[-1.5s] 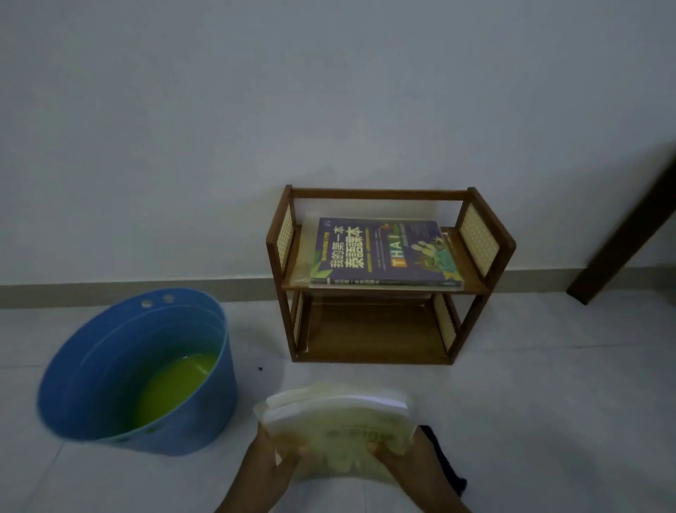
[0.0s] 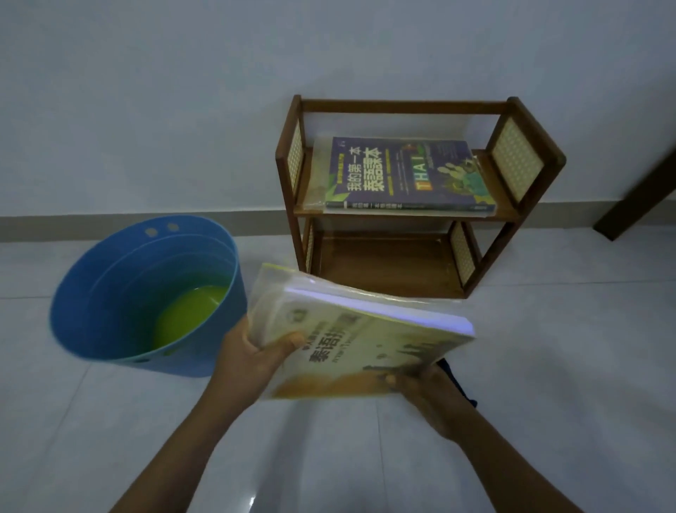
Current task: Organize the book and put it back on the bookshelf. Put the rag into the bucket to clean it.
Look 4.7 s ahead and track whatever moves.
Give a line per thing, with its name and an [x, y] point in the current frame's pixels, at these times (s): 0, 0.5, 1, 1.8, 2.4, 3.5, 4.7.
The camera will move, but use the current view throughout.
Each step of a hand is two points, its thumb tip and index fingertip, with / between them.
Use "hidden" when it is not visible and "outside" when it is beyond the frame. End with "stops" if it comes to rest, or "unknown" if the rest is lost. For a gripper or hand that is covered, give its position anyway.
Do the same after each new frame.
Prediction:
yellow and white plastic-covered books: [354, 341] [334, 376] [331, 375] [385, 282] [384, 272] [387, 261] [387, 261]
dark navy rag: [454, 382] [454, 382] [454, 382] [454, 382] [454, 382] [454, 382] [160, 341]
left hand: [308, 337]/[292, 319] [290, 381]/[287, 374] [288, 393]/[295, 383] [348, 279]/[345, 282] [359, 303]/[341, 271] [344, 299]/[337, 275] [152, 300]/[144, 299]
right hand: [386, 384]/[390, 349] [394, 398]/[403, 378] [391, 393]/[404, 372] [429, 291]/[431, 290] [435, 289]/[446, 272] [438, 318]/[457, 303] [174, 312]/[193, 303]

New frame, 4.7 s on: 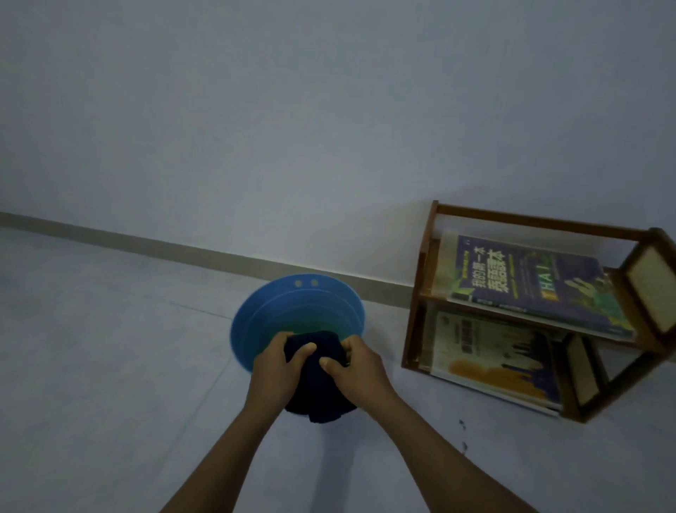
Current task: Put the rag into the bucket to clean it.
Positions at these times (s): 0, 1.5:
dark navy rag: [318, 377] [312, 392]
left hand: [310, 342]/[303, 339] [311, 360]/[322, 365]
right hand: [323, 356]/[335, 351] [306, 374]/[306, 349]

